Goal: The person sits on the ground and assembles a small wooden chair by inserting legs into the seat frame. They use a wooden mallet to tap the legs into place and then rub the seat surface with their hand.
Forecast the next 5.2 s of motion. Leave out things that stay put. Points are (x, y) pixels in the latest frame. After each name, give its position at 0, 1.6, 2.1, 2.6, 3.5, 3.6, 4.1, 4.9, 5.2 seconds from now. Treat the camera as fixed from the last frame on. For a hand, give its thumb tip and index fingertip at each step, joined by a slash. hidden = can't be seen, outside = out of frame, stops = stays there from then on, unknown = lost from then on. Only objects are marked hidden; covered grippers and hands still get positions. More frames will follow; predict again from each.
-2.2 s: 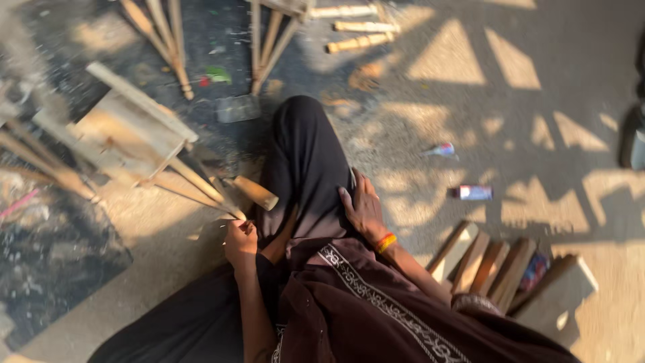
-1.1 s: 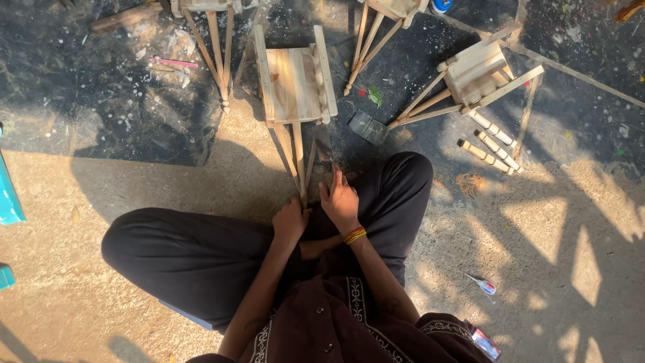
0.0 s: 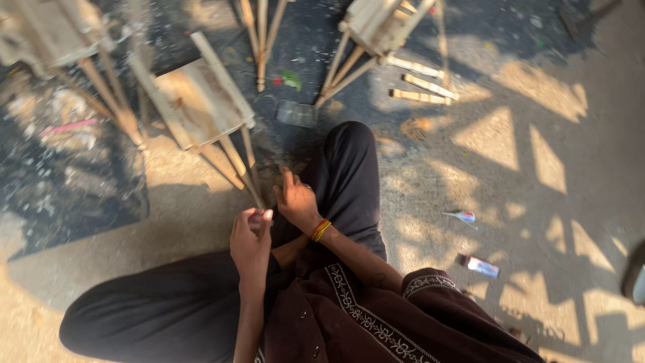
small wooden cart-like chair frame with three poles: (199, 106) (199, 106) (199, 106) (199, 106) (186, 102) (186, 102) (190, 109) (183, 103) (185, 100)
broad flat blade tool with wooden handle: (272, 176) (288, 168) (279, 170) (287, 172) (267, 167) (268, 173) (257, 179) (254, 153) (254, 145)
right hand: (275, 185)/(283, 163) (273, 189)/(279, 165) (270, 193)/(276, 168) (277, 195)/(281, 170) (261, 198)/(263, 173) (262, 199)/(263, 174) (264, 205)/(263, 178) (248, 179)/(244, 152) (247, 168)/(245, 147)

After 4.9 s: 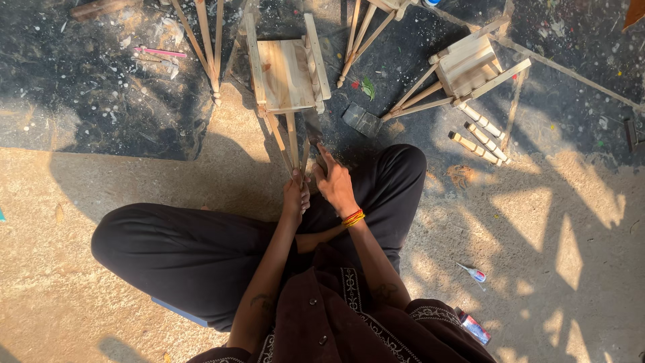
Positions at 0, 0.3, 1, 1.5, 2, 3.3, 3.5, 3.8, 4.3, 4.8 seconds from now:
broad flat blade tool with wooden handle: (317, 144) (320, 137) (310, 133) (327, 157) (312, 158) (313, 163) (316, 156) (316, 146) (307, 160) (306, 154)
left hand: (296, 163)/(311, 180) (298, 163)/(309, 180) (298, 167)/(307, 184) (295, 163)/(304, 183) (295, 161)/(304, 180) (293, 165)/(303, 182) (291, 165)/(301, 182) (287, 158)/(296, 177) stops
right hand: (316, 164)/(321, 140) (319, 154)/(321, 136) (312, 166)/(316, 140) (311, 172)/(327, 157) (309, 149)/(304, 150) (310, 149)/(308, 151) (310, 145)/(307, 147) (312, 135)/(307, 135) (303, 155)/(300, 147) (301, 166)/(313, 144)

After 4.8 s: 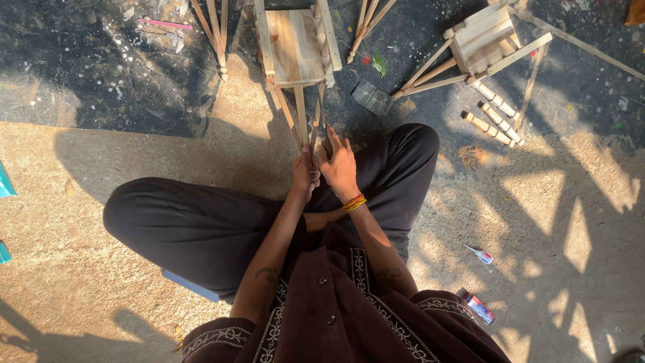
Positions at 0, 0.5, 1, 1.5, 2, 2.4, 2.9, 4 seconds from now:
small wooden cart-like chair frame with three poles: (295, 49) (291, 47) (288, 43) (285, 38) (285, 36) (282, 36) (284, 36) (308, 40)
broad flat blade tool with wooden handle: (326, 131) (334, 119) (327, 109) (324, 104) (321, 98) (320, 98) (316, 100) (336, 116)
left hand: (305, 140)/(314, 159) (304, 137)/(313, 157) (297, 133)/(310, 149) (289, 129)/(303, 145) (286, 126)/(300, 142) (286, 125)/(296, 144) (285, 125)/(301, 135) (344, 151)/(323, 138)
right hand: (321, 143)/(332, 121) (324, 132)/(339, 125) (315, 128)/(329, 111) (306, 123)/(321, 105) (303, 117)/(317, 94) (301, 113)/(315, 88) (291, 113)/(308, 88) (361, 117)/(365, 116)

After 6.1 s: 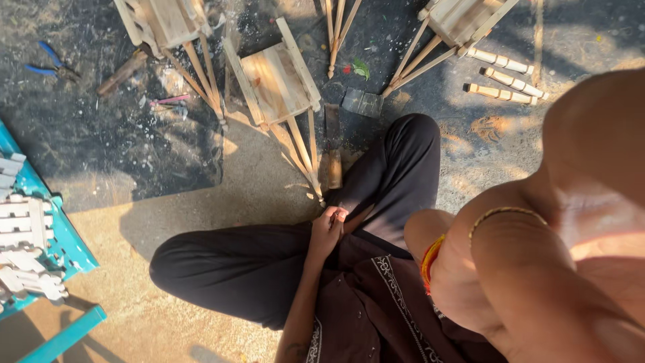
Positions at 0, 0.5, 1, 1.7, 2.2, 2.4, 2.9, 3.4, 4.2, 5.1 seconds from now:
small wooden cart-like chair frame with three poles: (276, 86) (276, 86) (276, 86) (271, 79) (267, 77) (270, 81) (266, 80) (265, 80) (255, 79) (255, 74)
broad flat blade tool with wooden handle: (332, 144) (332, 144) (332, 144) (330, 134) (334, 147) (315, 152) (294, 125) (290, 129) (282, 127) (288, 125)
left hand: (344, 212)/(345, 214) (337, 213)/(339, 214) (333, 214)/(336, 216) (307, 184)/(290, 179) (306, 176)/(294, 173) (301, 174)/(293, 169) (291, 167)/(303, 174) (290, 167)/(303, 170) (295, 167)/(300, 175) (287, 162)/(298, 177)

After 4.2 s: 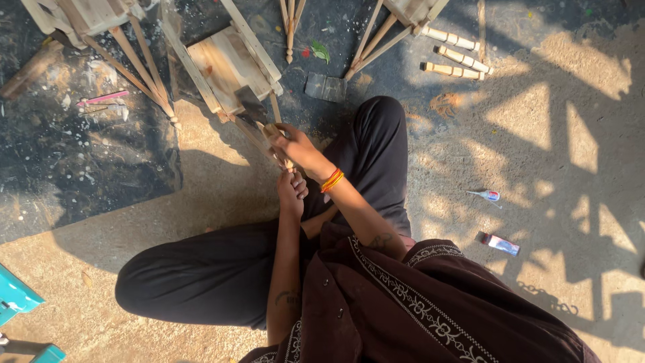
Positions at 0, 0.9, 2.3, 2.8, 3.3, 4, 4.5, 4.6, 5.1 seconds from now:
small wooden cart-like chair frame with three poles: (228, 73) (225, 69) (239, 72) (235, 72) (235, 66) (226, 60) (229, 59) (230, 62) (237, 67)
broad flat blade tool with wooden handle: (262, 121) (264, 120) (276, 129) (266, 116) (268, 111) (260, 107) (263, 108) (262, 109) (260, 100)
left hand: (288, 161)/(294, 168) (281, 157)/(293, 171) (289, 156)/(301, 166) (287, 151)/(297, 161) (288, 150)/(296, 156) (294, 152)/(301, 153) (301, 150)/(304, 150) (301, 153)/(306, 153) (291, 152)/(304, 165)
right hand: (266, 132)/(262, 117) (270, 148)/(268, 116) (280, 148)/(279, 124) (271, 142)/(265, 114) (269, 131)/(265, 107) (268, 130)/(263, 104) (267, 126)/(263, 97) (268, 126)/(263, 94) (267, 129)/(262, 100)

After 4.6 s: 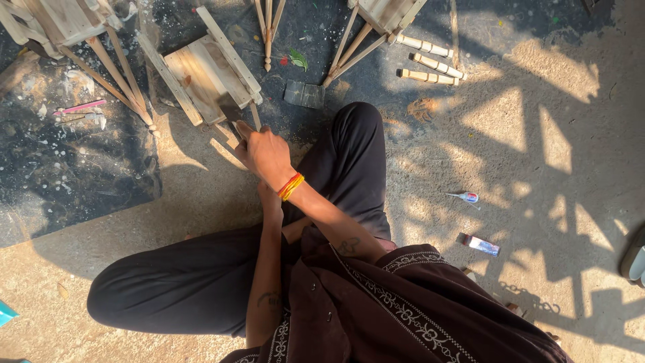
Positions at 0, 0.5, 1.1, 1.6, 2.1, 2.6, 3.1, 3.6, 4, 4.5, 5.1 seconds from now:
broad flat blade tool with wooden handle: (236, 121) (227, 115) (221, 108) (226, 126) (224, 124) (223, 118) (222, 117) (231, 119) (221, 127) (227, 122) (221, 115)
left hand: (275, 162)/(280, 163) (265, 161)/(278, 174) (262, 157)/(271, 168) (267, 166)/(277, 176) (263, 163)/(274, 174) (261, 160)/(273, 171) (261, 159)/(271, 169) (260, 163)/(271, 168) (256, 159)/(269, 162) (258, 154)/(269, 157) (253, 155)/(264, 161)
right hand: (238, 138)/(232, 108) (237, 141)/(231, 114) (227, 130)/(223, 108) (225, 144)/(223, 118) (224, 139)/(221, 117) (226, 138)/(222, 116) (225, 136)/(221, 112) (236, 134)/(239, 113) (239, 159)/(230, 122) (238, 149)/(232, 116) (233, 143)/(228, 112)

